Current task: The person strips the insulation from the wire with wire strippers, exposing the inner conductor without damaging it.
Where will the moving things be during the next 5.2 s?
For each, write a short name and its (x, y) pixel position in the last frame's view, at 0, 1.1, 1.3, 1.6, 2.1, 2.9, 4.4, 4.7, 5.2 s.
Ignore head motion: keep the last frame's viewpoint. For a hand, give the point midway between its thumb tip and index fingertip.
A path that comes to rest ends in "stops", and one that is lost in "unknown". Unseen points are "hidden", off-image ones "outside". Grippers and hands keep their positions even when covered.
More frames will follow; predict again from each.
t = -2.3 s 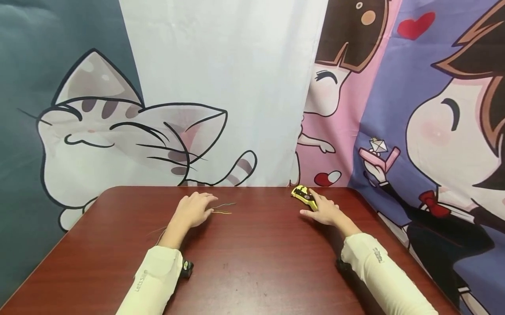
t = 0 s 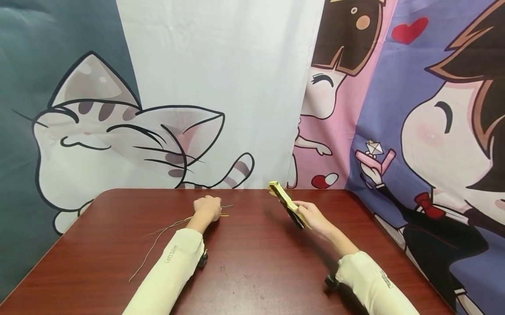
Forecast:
yellow and black wire stripper: (287, 204) (281, 210) (279, 212) (278, 213) (277, 217) stops
long green wire: (171, 226) (168, 229) (168, 228) (168, 229) (168, 234) (170, 238) hidden hidden hidden
left hand: (219, 208) (223, 212) (223, 213) (223, 211) (228, 209) (237, 202) (251, 202) stops
right hand: (292, 208) (278, 222) (275, 222) (273, 222) (273, 228) (273, 224) (274, 233) stops

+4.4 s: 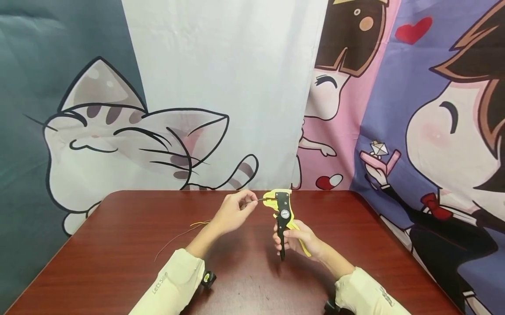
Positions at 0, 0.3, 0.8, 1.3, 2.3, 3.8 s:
right hand: (279, 234) (278, 236) (277, 237) (279, 237) (279, 241) (277, 244)

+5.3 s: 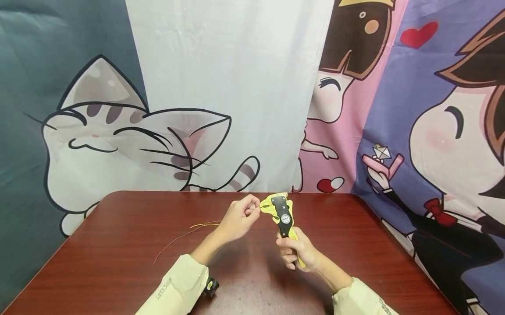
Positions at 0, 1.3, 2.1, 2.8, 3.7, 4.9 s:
yellow and black wire stripper: (286, 223) (297, 219) (304, 217) (288, 223) stops
left hand: (258, 212) (250, 210) (247, 220) (242, 238) (245, 247) (230, 228)
right hand: (280, 247) (286, 233) (298, 232) (284, 240) stops

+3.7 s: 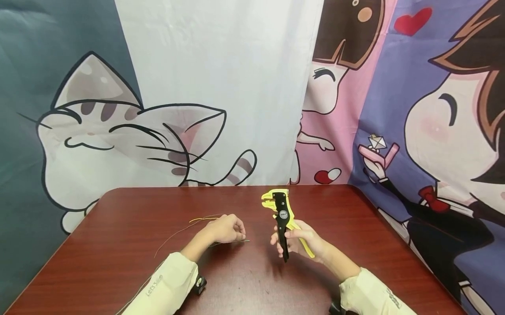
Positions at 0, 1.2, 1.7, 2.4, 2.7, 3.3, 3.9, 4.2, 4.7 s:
short yellow wire: (210, 219) (210, 219) (228, 222) (230, 218) (232, 215) (242, 206) (252, 203) stops
left hand: (243, 239) (228, 221) (223, 222) (224, 220) (225, 218) (240, 209) (248, 204) (250, 203) (253, 206)

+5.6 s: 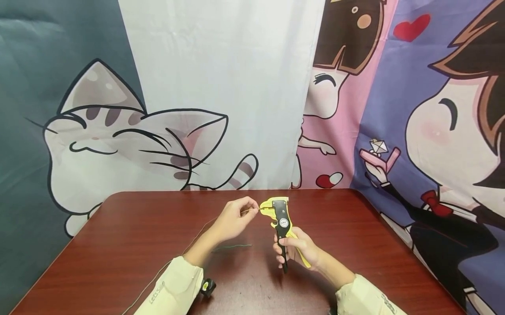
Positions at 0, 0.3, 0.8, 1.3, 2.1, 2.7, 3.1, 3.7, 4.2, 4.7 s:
yellow and black wire stripper: (284, 227) (283, 229) (283, 230) (284, 230) (303, 218) (294, 223) (290, 226) (285, 232) stops
short yellow wire: (249, 210) (248, 211) (248, 213) (248, 213) (233, 207) (233, 207) (233, 208) (239, 218) (243, 233) (242, 237)
left hand: (257, 212) (257, 212) (257, 214) (257, 215) (241, 209) (240, 209) (239, 210) (239, 221) (241, 234) (243, 234)
right hand: (277, 244) (277, 247) (277, 252) (279, 253) (295, 239) (285, 240) (284, 244) (280, 251) (278, 253) (279, 255)

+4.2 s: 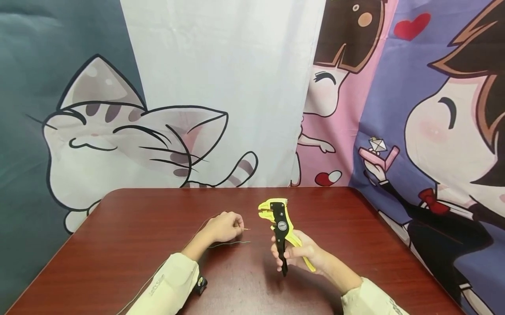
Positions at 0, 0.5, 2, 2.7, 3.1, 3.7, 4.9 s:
short yellow wire: (243, 229) (242, 234) (233, 234) stops
thin reddish-brown wire: (205, 222) (205, 222) (221, 213) (236, 203) (241, 204) (253, 204) (258, 207)
left hand: (240, 231) (243, 231) (218, 216) (233, 207) (239, 206) (250, 207) (255, 212)

